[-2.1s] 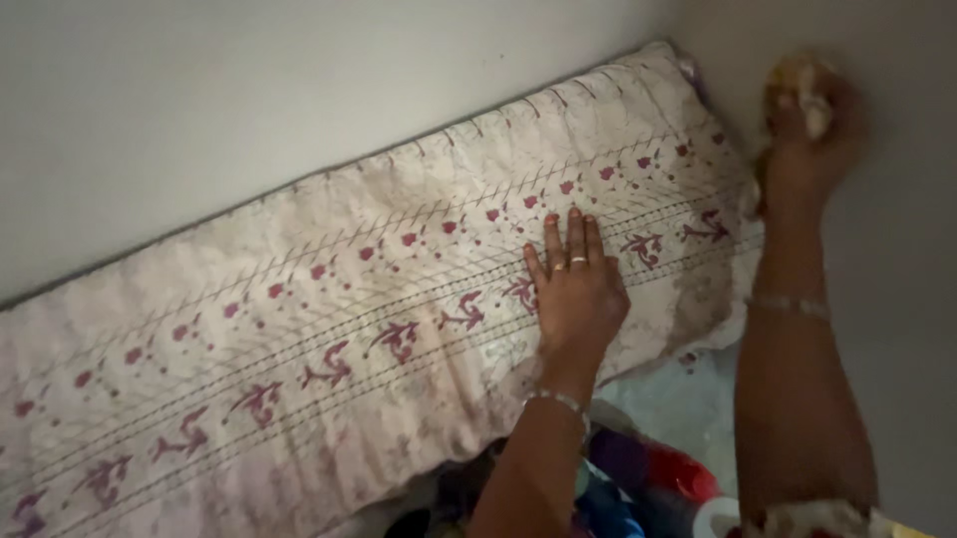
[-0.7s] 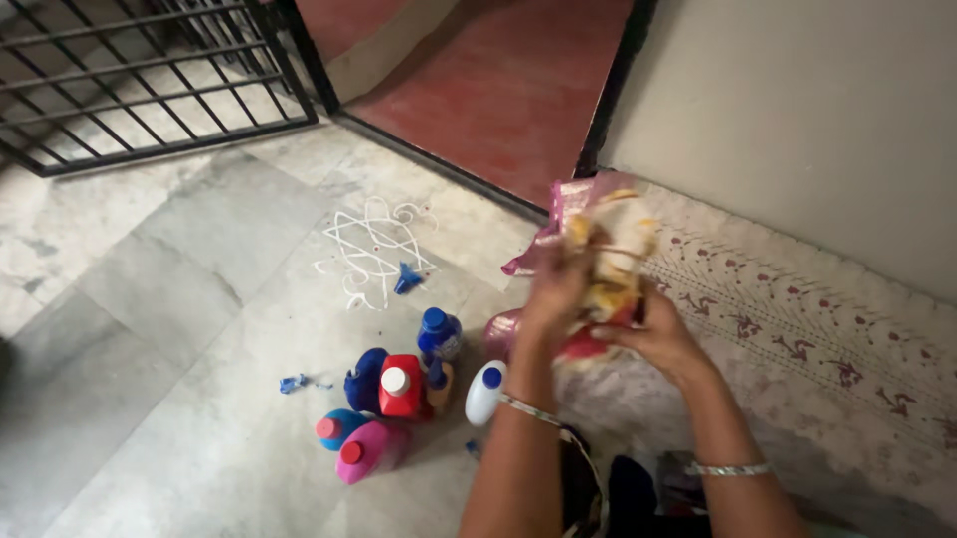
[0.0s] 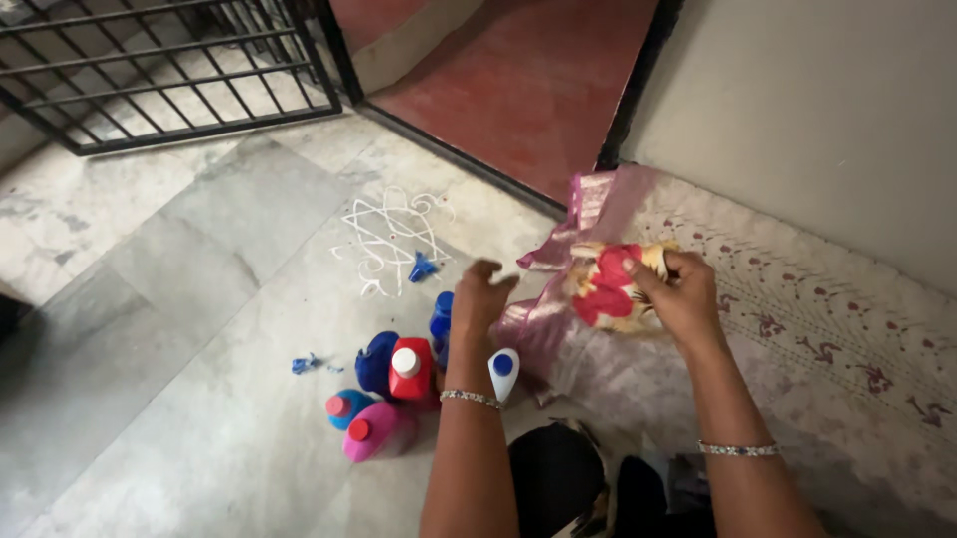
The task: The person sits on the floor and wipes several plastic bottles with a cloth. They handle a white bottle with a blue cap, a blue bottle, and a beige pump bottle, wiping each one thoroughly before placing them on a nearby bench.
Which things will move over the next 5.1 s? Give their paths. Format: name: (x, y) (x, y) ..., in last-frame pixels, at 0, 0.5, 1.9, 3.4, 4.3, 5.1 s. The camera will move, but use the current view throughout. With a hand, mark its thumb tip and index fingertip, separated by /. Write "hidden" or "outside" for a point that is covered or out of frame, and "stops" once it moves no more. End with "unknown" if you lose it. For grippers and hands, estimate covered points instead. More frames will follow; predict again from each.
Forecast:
red and yellow floral cloth: (616, 287) (602, 311) (639, 236) (687, 214) (772, 216) (745, 243)
white bottle with blue cap: (502, 375) (505, 361) (630, 266) (668, 227) (673, 234) (724, 258)
left hand: (513, 277)/(493, 265) (518, 345)/(496, 329) (577, 204)/(581, 208) (592, 196)/(613, 189) (573, 199)/(597, 193) (627, 214)/(638, 223)
right hand: (631, 265)/(638, 275) (607, 280)/(630, 282) (594, 262)/(598, 246) (647, 241)/(659, 198) (756, 242)/(776, 213) (704, 253)/(720, 210)

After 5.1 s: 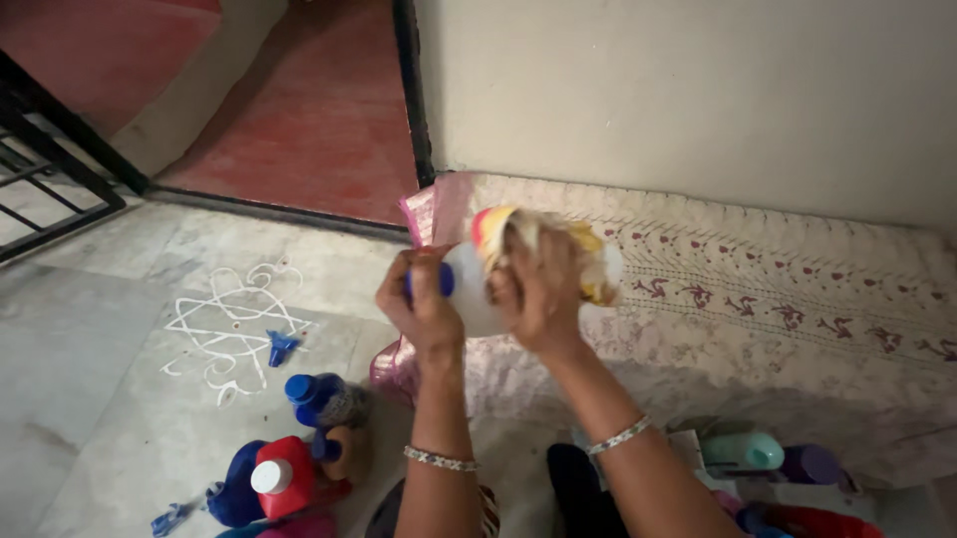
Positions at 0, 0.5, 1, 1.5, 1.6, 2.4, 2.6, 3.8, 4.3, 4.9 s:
red and yellow floral cloth: (535, 247) (557, 229) (495, 248) (547, 233) (544, 222) (551, 254) (543, 254) (554, 241) (555, 234) (498, 224)
white bottle with blue cap: (501, 284) (483, 285) (501, 278) (468, 278) (461, 279) (444, 253) (448, 254) (467, 258) (463, 263) (472, 270)
left hand: (421, 256)/(439, 258) (412, 275)/(429, 263) (442, 247)/(448, 256) (381, 251)/(404, 244) (365, 254)/(388, 246) (333, 229)/(367, 225) (362, 243)/(397, 221) (382, 255)/(412, 201) (379, 262)/(413, 205) (448, 257)/(465, 219)
right hand: (503, 270)/(505, 221) (575, 238)/(563, 227) (468, 285)/(468, 245) (533, 256)/(535, 221) (550, 245)/(554, 219) (527, 290)/(541, 243) (534, 284)/(542, 252) (526, 263)/(530, 239) (539, 259)/(547, 225) (479, 277)/(482, 237)

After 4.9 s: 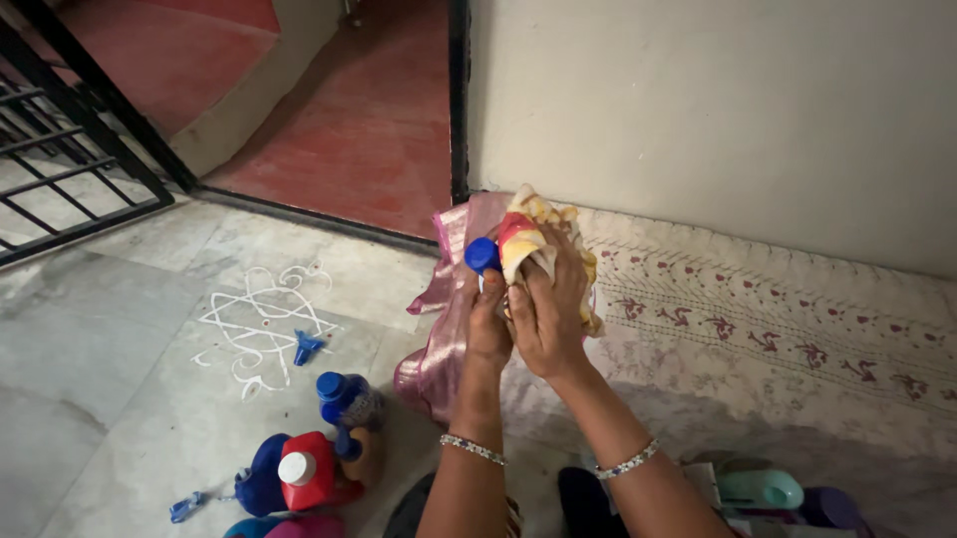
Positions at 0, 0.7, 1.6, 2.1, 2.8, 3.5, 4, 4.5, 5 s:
red and yellow floral cloth: (538, 242) (572, 246) (584, 236) (602, 281) (586, 285) (625, 259) (577, 231) (576, 262) (579, 246)
white bottle with blue cap: (508, 284) (540, 311) (544, 299) (501, 303) (526, 375) (553, 303) (534, 292) (524, 286) (528, 285)
left hand: (489, 270)/(504, 236) (510, 288)/(514, 273) (569, 322)/(546, 250) (555, 312)/(562, 252) (547, 378)/(555, 339) (571, 337)/(553, 270) (562, 311)/(531, 260) (534, 295)/(498, 249) (533, 286)/(499, 237)
right hand: (517, 290)/(522, 253) (585, 258)/(573, 230) (575, 264)/(586, 247) (610, 238)/(600, 252) (582, 284)/(581, 278) (660, 245)/(641, 222) (590, 240)/(575, 236) (590, 264)/(572, 247) (588, 254)/(575, 234)

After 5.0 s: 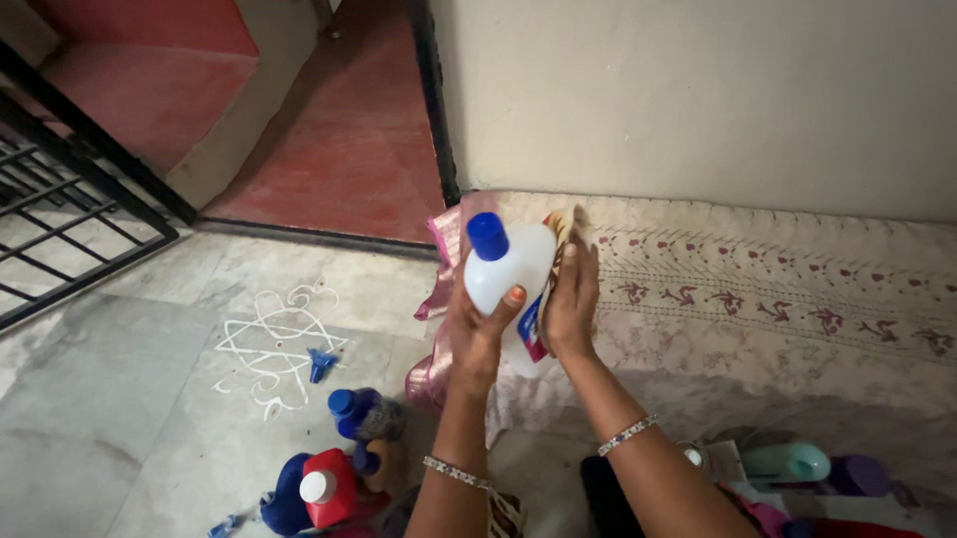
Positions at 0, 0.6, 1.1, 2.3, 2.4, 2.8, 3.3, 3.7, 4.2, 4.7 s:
red and yellow floral cloth: (564, 242) (517, 257) (521, 244) (554, 234) (554, 234) (531, 243) (512, 264) (524, 248) (567, 236) (558, 243)
left hand: (518, 288)/(482, 243) (471, 269)/(469, 229) (485, 270)/(470, 227) (488, 275)/(482, 237) (488, 271)/(484, 238) (485, 265)/(486, 239) (462, 254)/(495, 233) (471, 261)/(493, 237) (478, 272)/(484, 236) (463, 273)/(476, 244)
right hand: (572, 249)/(560, 229) (495, 290)/(499, 262) (509, 266)/(515, 227) (551, 244)/(551, 223) (544, 248)/(548, 221) (513, 269)/(528, 230) (483, 297)/(487, 258) (499, 283)/(515, 241) (559, 252)/(569, 214) (550, 255)/(558, 226)

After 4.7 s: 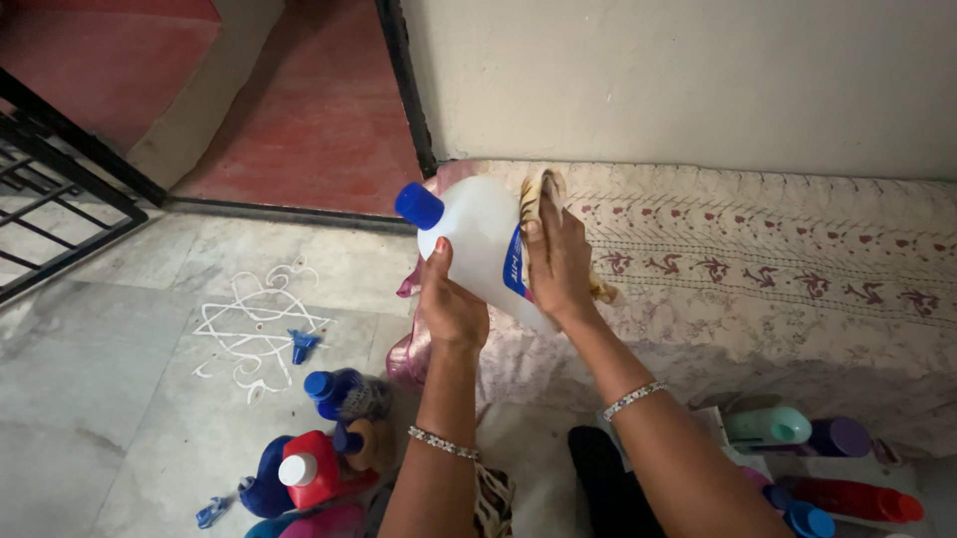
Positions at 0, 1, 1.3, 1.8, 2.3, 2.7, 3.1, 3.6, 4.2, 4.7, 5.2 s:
red and yellow floral cloth: (541, 209) (498, 255) (500, 250) (523, 229) (551, 211) (551, 215) (551, 215) (534, 235) (536, 245) (563, 265) (640, 176)
white bottle with blue cap: (490, 247) (449, 238) (451, 239) (463, 242) (476, 253) (476, 256) (472, 257) (456, 254) (460, 213) (462, 227) (554, 278)
left hand: (441, 243)/(455, 212) (373, 241)/(402, 209) (376, 243)/(404, 213) (391, 248)/(416, 215) (403, 254)/(423, 215) (401, 259)/(424, 221) (393, 259)/(418, 223) (372, 257)/(398, 220) (393, 235)/(414, 203) (459, 231)/(443, 209) (534, 265)/(522, 237)
right hand: (532, 222)/(542, 192) (469, 292)/(477, 250) (471, 287)/(481, 241) (501, 255)/(516, 213) (546, 224)/(548, 201) (552, 223)/(550, 205) (550, 225)/(548, 210) (508, 267)/(537, 225) (514, 298)/(539, 232) (541, 254)/(547, 239) (680, 202)/(639, 159)

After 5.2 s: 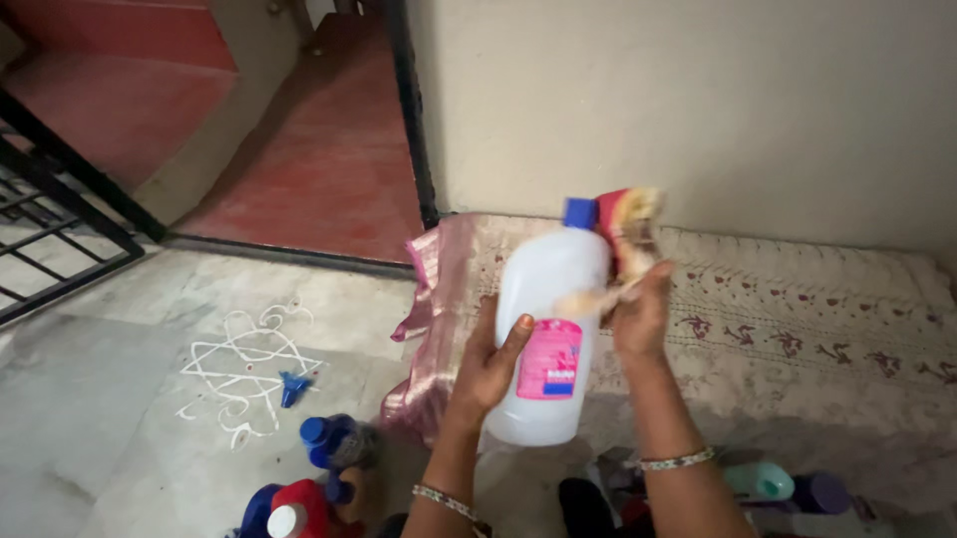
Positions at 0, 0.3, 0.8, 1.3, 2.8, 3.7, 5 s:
red and yellow floral cloth: (628, 239) (615, 233) (569, 250) (547, 251) (595, 248) (542, 254) (525, 248)
white bottle with blue cap: (547, 332) (564, 338) (554, 355) (539, 350) (548, 315) (531, 322) (518, 311)
left hand: (528, 320)/(517, 291) (534, 318)/(535, 291) (536, 322)/(528, 294) (524, 325)/(515, 291) (519, 300)/(515, 279) (478, 299)/(498, 280) (489, 298)/(476, 271)
right hand: (665, 266)/(627, 223) (597, 255)/(614, 219) (546, 278)/(545, 259) (519, 288)/(518, 277) (580, 261)/(591, 237) (508, 287)/(515, 251) (503, 292)/(501, 249)

